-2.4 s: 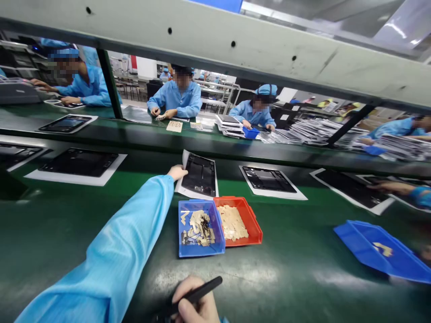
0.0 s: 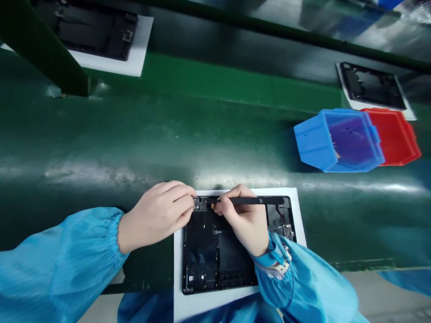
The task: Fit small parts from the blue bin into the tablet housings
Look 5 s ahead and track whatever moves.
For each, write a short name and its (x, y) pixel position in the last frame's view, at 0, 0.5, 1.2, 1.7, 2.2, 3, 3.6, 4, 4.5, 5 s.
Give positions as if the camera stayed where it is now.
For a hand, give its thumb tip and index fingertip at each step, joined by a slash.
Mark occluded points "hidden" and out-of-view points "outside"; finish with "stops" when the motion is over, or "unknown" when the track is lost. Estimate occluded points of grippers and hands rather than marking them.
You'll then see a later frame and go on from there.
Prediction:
black tweezers: (246, 200) (243, 200) (242, 200) (240, 201) (250, 201) (264, 202) (207, 235) (229, 210) (230, 203) (229, 200)
left hand: (192, 203)/(190, 207) (191, 203)/(190, 207) (192, 204)/(191, 207) (192, 205)/(201, 194) (191, 209)/(201, 199) (197, 211)/(211, 198) (191, 220)/(198, 201) (190, 215)/(197, 199) (188, 212)/(202, 198) (187, 212)/(203, 202)
right hand: (221, 196)/(222, 205) (217, 196)/(219, 204) (217, 196)/(218, 204) (216, 196)/(218, 203) (222, 196)/(223, 204) (231, 193)/(231, 201) (205, 220)/(210, 223) (221, 200)/(221, 204) (221, 193)/(220, 196) (221, 193)/(217, 192)

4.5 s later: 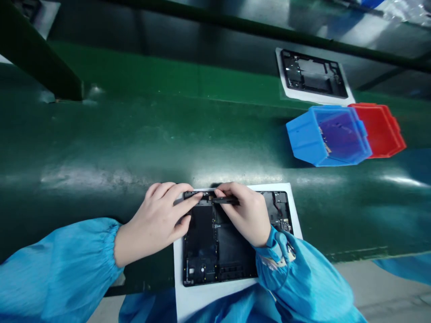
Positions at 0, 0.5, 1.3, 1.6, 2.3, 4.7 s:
black tablet housing on white sheet: (234, 238) (234, 238) (234, 238) (234, 238) (249, 250) outside
black tweezers: (226, 200) (226, 197) (210, 242) hidden hidden hidden
left hand: (186, 211)/(199, 196) (185, 211)/(200, 200) (186, 211)/(201, 200) (188, 211)/(203, 199) (183, 216)/(196, 202) (235, 145)/(237, 147)
right hand: (217, 190)/(217, 194) (217, 191)/(214, 190) (210, 210)/(203, 212) (207, 217)/(199, 216) (248, 313)/(232, 287) (337, 238)/(320, 219)

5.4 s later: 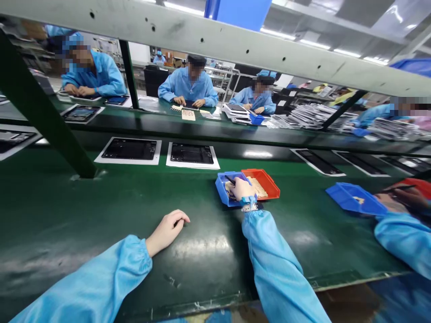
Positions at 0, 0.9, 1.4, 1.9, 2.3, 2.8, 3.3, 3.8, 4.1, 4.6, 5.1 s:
black tweezers: (231, 180) (232, 179) (238, 179) (225, 205) (219, 211) (218, 215) (275, 191) (250, 203) (214, 215) (214, 218) (212, 220)
small black flex cable part: hidden hidden hidden (207, 202) (204, 210) (204, 211) (201, 212) (201, 216) stops
left hand: (183, 219)/(188, 224) (183, 221)/(188, 226) (183, 220)/(188, 226) (194, 205)/(197, 201) (202, 211)/(204, 213) (203, 211)/(206, 212) (199, 212)/(203, 214) (198, 215)/(197, 212) (197, 213)/(197, 214) stops
right hand: (229, 185)/(232, 183) (228, 184)/(230, 182) (231, 181)/(233, 183) (212, 200)/(209, 202) (207, 209)/(208, 210) (205, 213)/(204, 211) (263, 183)/(263, 184) (239, 195)/(234, 192) (204, 215)/(201, 216) (203, 217)/(201, 219) (202, 218)/(201, 221)

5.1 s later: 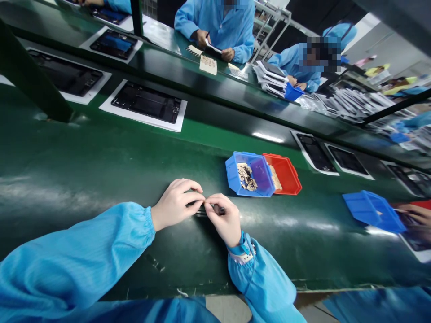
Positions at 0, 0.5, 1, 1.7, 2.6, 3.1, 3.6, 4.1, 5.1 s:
black tweezers: (219, 209) (217, 208) (234, 214) (243, 240) (191, 206) (199, 211) (209, 209) (205, 209) (215, 202)
small black flex cable part: (204, 203) (204, 203) (218, 211) (251, 277) (177, 234) (177, 230) (173, 206) (172, 213) (184, 202)
left hand: (201, 199)/(202, 201) (200, 200)/(202, 201) (191, 183)/(191, 186) (286, 159)/(284, 163) (168, 227)/(179, 230) (173, 217)/(166, 232) (168, 202)/(158, 213) (168, 208)/(166, 221) (157, 171)/(158, 187)
right hand: (207, 203)/(204, 207) (206, 203)/(203, 206) (217, 211)/(218, 200) (260, 292)/(226, 260) (171, 227)/(170, 184) (186, 214)/(179, 200) (195, 209)/(196, 200) (196, 206)/(191, 205) (206, 196)/(202, 196)

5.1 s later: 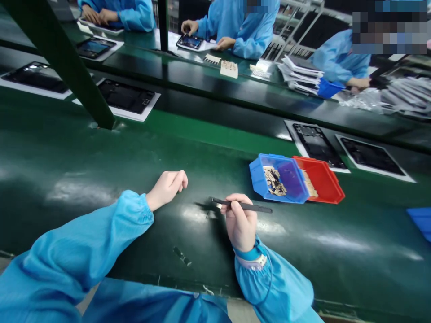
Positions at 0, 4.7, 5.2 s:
black tweezers: (242, 205) hidden (318, 244)
left hand: (184, 173)/(185, 188) (210, 217)/(205, 220) (244, 129)/(241, 133)

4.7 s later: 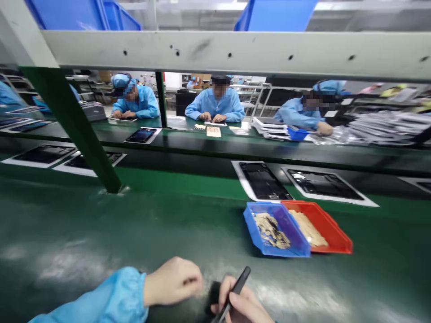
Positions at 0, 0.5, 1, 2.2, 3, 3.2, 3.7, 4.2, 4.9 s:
black tablet housing on white sheet: (264, 180) (264, 180) (259, 185) (183, 319) stops
black tweezers: hidden (313, 311) (318, 308) outside (186, 250) (182, 253) stops
left hand: (203, 285)/(199, 290) (227, 180)/(226, 183) (243, 179)/(239, 180) outside (150, 264)/(150, 267) (146, 264)/(145, 270) (145, 265)/(144, 273) (145, 266)/(144, 274) (144, 268)/(154, 268)

